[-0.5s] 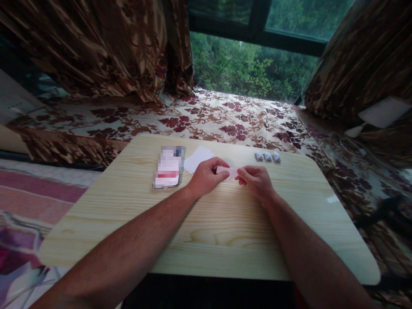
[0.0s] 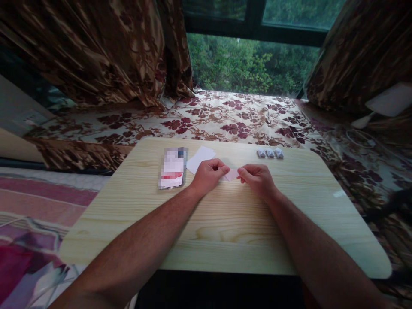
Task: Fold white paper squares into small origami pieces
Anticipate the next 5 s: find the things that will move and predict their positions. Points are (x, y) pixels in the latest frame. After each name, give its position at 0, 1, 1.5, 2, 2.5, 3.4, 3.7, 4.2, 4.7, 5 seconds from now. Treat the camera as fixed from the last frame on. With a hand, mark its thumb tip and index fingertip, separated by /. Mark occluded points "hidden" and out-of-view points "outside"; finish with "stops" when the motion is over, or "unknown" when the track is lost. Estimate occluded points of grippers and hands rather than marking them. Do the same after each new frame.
left hand: (230, 168)/(227, 173) (232, 169)/(228, 174) (233, 167)/(229, 166) (230, 169)/(231, 162) (232, 169)/(230, 164) (229, 162)/(226, 164) (229, 163)/(228, 164) (235, 174)/(233, 158) (230, 175)/(235, 173) (229, 175)/(234, 176)
right hand: (238, 169)/(238, 178) (237, 171)/(239, 179) (242, 163)/(241, 172) (237, 169)/(236, 168) (236, 171)/(235, 165) (233, 176)/(232, 169) (233, 174)/(233, 170) (236, 169)/(235, 170) (238, 169)/(236, 169) (234, 171)/(236, 170)

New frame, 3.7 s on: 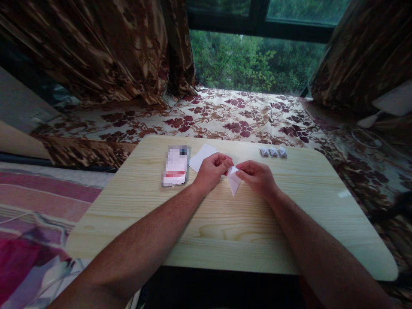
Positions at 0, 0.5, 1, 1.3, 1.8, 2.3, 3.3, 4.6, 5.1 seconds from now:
folded white paper square: (234, 179) (235, 175) stops
left hand: (233, 161)/(231, 162) (239, 172)/(236, 157) (234, 173)/(239, 171) (233, 173)/(237, 175) (236, 171)/(239, 167) (235, 170)/(235, 164) (236, 171)/(233, 167) (238, 174)/(237, 168) (238, 174)/(236, 171)

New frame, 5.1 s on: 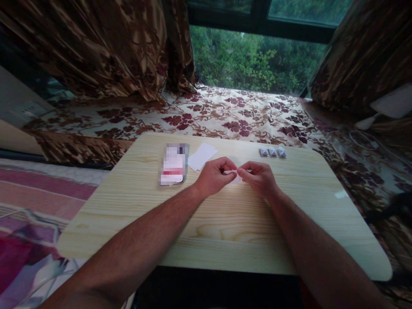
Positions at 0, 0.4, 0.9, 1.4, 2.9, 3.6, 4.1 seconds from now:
left hand: (237, 174)/(235, 171) (235, 173)/(234, 170) (234, 172)/(233, 169) (233, 172)/(232, 168) (235, 168)/(233, 168) (238, 168)/(230, 175) (230, 159)/(229, 173)
right hand: (238, 171)/(238, 175) (238, 170)/(238, 175) (239, 169)/(239, 175) (240, 168)/(239, 173) (244, 162)/(244, 177) (251, 157)/(250, 172) (251, 158)/(250, 172)

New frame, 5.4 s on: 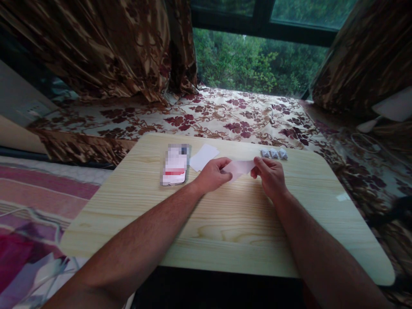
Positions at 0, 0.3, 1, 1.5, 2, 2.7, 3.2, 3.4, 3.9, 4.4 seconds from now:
left hand: (231, 177)/(236, 171) (230, 177)/(236, 171) (236, 167)/(233, 168) (235, 166)/(233, 170) (238, 168)/(235, 169) (237, 169)/(234, 170) (236, 169)/(233, 172) (236, 167)/(232, 171) (240, 167)/(237, 168) (240, 167)/(237, 168)
right hand: (255, 157)/(254, 172) (258, 156)/(255, 171) (252, 159)/(252, 162) (247, 164)/(249, 170) (244, 168)/(246, 173) (243, 169)/(245, 174) (243, 170)/(244, 174) (241, 171)/(244, 175) (242, 172)/(249, 179) (242, 172)/(255, 183)

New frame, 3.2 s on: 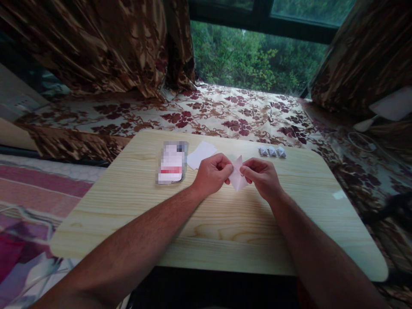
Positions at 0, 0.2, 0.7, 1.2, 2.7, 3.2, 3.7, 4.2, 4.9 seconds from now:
folded white paper square: (237, 174) (237, 174) (238, 165) (240, 164) (238, 164) (238, 164) (238, 165) (238, 166) (234, 174)
left hand: (234, 167)/(231, 170) (234, 165)/(230, 169) (238, 165)/(235, 166) (237, 165)/(235, 166) (235, 166)/(237, 167) (237, 169)/(238, 168) (236, 171)/(238, 169) (236, 170)/(238, 170) (236, 168)/(239, 165)
right hand: (241, 168)/(242, 172) (239, 169)/(242, 173) (240, 171)/(247, 177) (240, 170)/(253, 181) (239, 171)/(237, 167) stops

